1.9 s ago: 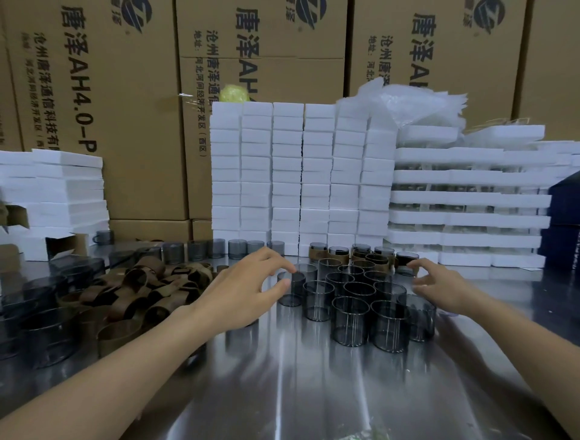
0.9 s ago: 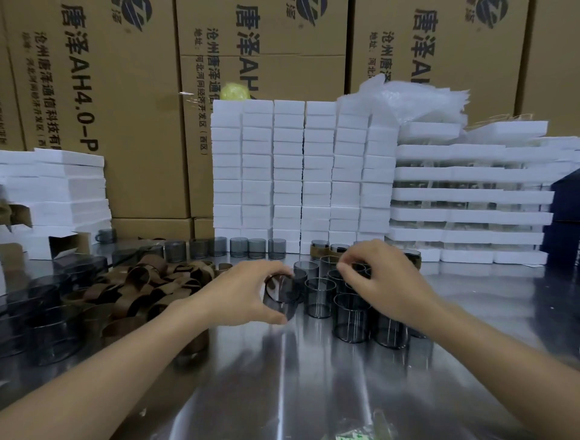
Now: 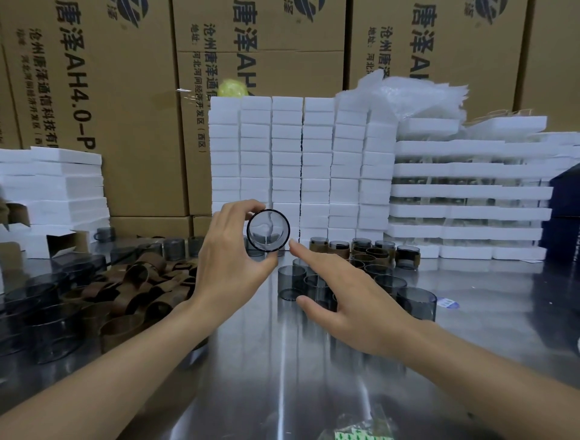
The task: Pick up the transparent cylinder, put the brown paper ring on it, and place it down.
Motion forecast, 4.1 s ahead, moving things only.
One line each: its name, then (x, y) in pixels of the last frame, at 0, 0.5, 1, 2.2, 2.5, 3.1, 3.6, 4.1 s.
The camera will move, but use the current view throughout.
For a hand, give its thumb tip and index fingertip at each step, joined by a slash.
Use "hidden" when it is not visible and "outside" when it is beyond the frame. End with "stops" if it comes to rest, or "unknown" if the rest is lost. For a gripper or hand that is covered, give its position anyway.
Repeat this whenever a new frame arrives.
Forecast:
smoky transparent cylinder: (268, 230) (261, 219) (270, 229) (277, 243) (311, 253) (317, 255) (296, 311) (293, 319)
left hand: (272, 251)/(262, 211) (247, 200)/(285, 238) (255, 209)/(298, 250) (258, 222)/(301, 241) (301, 232)/(320, 240) (292, 238)/(296, 269) (227, 286)/(225, 278) (227, 277)/(233, 271)
right hand: (300, 296)/(295, 235) (300, 296)/(294, 244) (301, 296)/(293, 247) (297, 291)/(296, 239) (316, 255)/(300, 248) (309, 257)/(311, 254) (300, 339)/(281, 283) (293, 349)/(276, 295)

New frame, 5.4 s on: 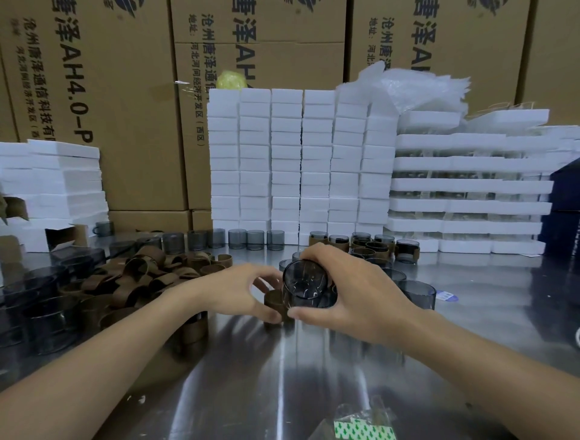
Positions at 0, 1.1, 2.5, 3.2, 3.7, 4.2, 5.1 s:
smoky transparent cylinder: (307, 284) (312, 282) (332, 256) (326, 276) (322, 284) (316, 240) (311, 249)
brown paper ring: (276, 305) (295, 318) (319, 273) (318, 289) (324, 295) (326, 246) (324, 251)
left hand: (280, 318)/(290, 291) (297, 330)/(303, 301) (302, 241)/(321, 273) (305, 240)/(329, 265) (309, 242)/(333, 270) (296, 224)/(308, 210) (286, 237)/(302, 247)
right hand: (291, 313)/(300, 266) (301, 301)/(293, 255) (302, 283)/(328, 230) (301, 295)/(307, 238) (303, 299)/(301, 236) (321, 262)/(325, 212) (316, 263)/(315, 226)

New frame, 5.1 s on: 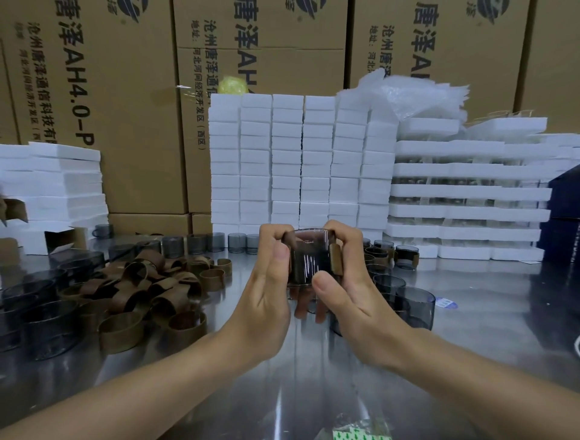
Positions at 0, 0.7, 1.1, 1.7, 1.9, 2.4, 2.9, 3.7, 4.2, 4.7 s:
smoky transparent cylinder: (311, 257) (316, 247) (311, 256) (308, 248) (305, 252) (318, 257) (416, 246) (406, 262) (401, 260) (401, 260)
brown paper ring: (324, 259) (328, 249) (316, 260) (308, 248) (306, 252) (318, 259) (416, 247) (406, 265) (401, 262) (401, 262)
left hand: (287, 245)/(302, 254) (288, 229)/(309, 226) (319, 261)/(311, 235) (284, 240)/(314, 250) (291, 233)/(318, 242) (293, 243)/(328, 264) (296, 249)/(318, 257) (297, 250)/(322, 266) (291, 271)/(297, 270) (258, 281)/(254, 263)
right hand: (316, 271)/(315, 234) (304, 268)/(317, 227) (296, 290)/(313, 223) (315, 275)/(314, 221) (313, 276)/(311, 218) (310, 273)/(315, 244) (403, 240)/(422, 255) (402, 269)/(409, 257) (402, 256)/(409, 261) (380, 248)/(388, 258)

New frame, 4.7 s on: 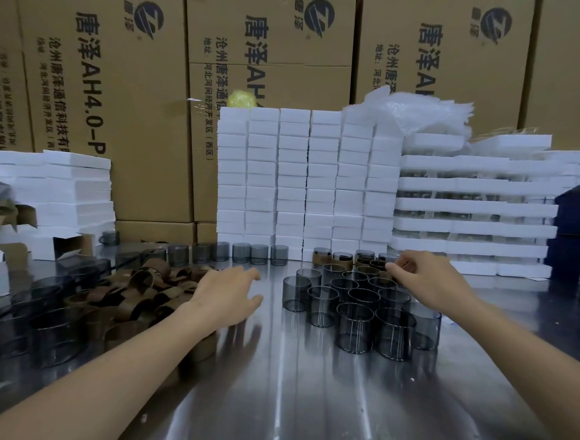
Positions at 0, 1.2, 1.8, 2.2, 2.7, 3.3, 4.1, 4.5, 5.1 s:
smoky transparent cylinder: (354, 328) (354, 328) (350, 331) (353, 329) (326, 259) (296, 237) (283, 237) (283, 242) (310, 261)
brown paper ring: hidden (260, 235) (273, 246) (274, 248) (286, 330) stops
smoky transparent cylinder: (395, 334) (395, 334) (392, 353) (393, 359) (393, 365) stops
left hand: (262, 292)/(259, 274) (268, 252)/(258, 218) (281, 262)/(273, 229) (287, 267)/(278, 234) (312, 292)/(305, 229) (296, 259)/(280, 214) (270, 220)/(304, 261) (272, 227)/(306, 263) (315, 258)/(330, 268)
right hand: (385, 262)/(394, 272) (374, 271)/(381, 276) (325, 325)/(329, 307) (345, 344)/(344, 303) (329, 279)/(329, 225) (317, 279)/(322, 224) (315, 292)/(311, 234) (313, 299)/(308, 240) (311, 292)/(334, 265)

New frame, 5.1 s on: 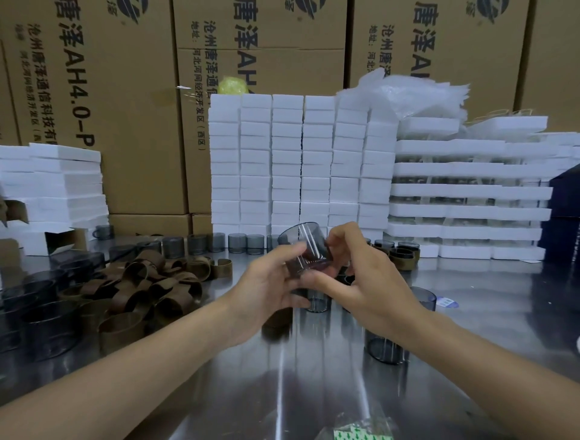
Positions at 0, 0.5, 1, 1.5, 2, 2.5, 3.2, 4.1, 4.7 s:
smoky transparent cylinder: (304, 248) (303, 244) (287, 262) (313, 269) (304, 246) (306, 270) (330, 259) (333, 256) (337, 254)
brown paper ring: (278, 318) (278, 318) (278, 318) (278, 318) (278, 318) (277, 314) (295, 273) (319, 275) (325, 268)
left hand: (308, 244)/(325, 254) (298, 241)/(315, 240) (265, 220)/(318, 246) (289, 229)/(336, 261) (314, 251)/(299, 232) (299, 281)/(289, 282) (307, 290)/(305, 259) (314, 256)/(317, 269) (301, 242)/(325, 284)
right hand: (305, 277)/(328, 250) (310, 272)/(318, 222) (297, 286)/(289, 234) (293, 285)/(293, 235) (306, 260)/(297, 239) (296, 276)/(298, 253) (311, 280)/(315, 228) (303, 284)/(326, 233) (305, 277)/(330, 233)

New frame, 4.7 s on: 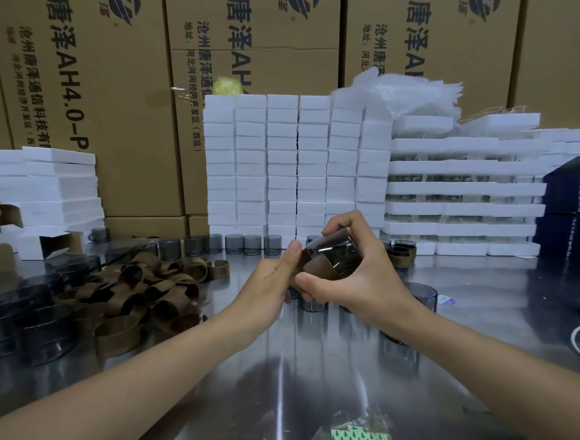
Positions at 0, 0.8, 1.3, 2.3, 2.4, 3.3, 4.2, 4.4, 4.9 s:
smoky transparent cylinder: (333, 253) (322, 277) (314, 288) (300, 256) (301, 258) (297, 241) (294, 234) (297, 240) (302, 251)
brown paper ring: (318, 268) (322, 288) (319, 296) (301, 253) (301, 254) (295, 241) (295, 235) (297, 241) (301, 248)
left hand: (297, 242)/(321, 283) (300, 247)/(326, 256) (297, 253)/(318, 280) (286, 225)/(299, 248) (289, 226)/(299, 255) (278, 216)/(325, 238) (275, 214)/(326, 228) (279, 218)/(330, 237) (286, 224)/(333, 241)
right hand: (301, 277)/(325, 232) (297, 294)/(295, 238) (297, 301)/(290, 252) (310, 273)/(304, 255) (313, 271)/(303, 252) (313, 266)/(317, 225) (312, 261)/(315, 225) (308, 265)/(314, 225) (314, 256)/(311, 215)

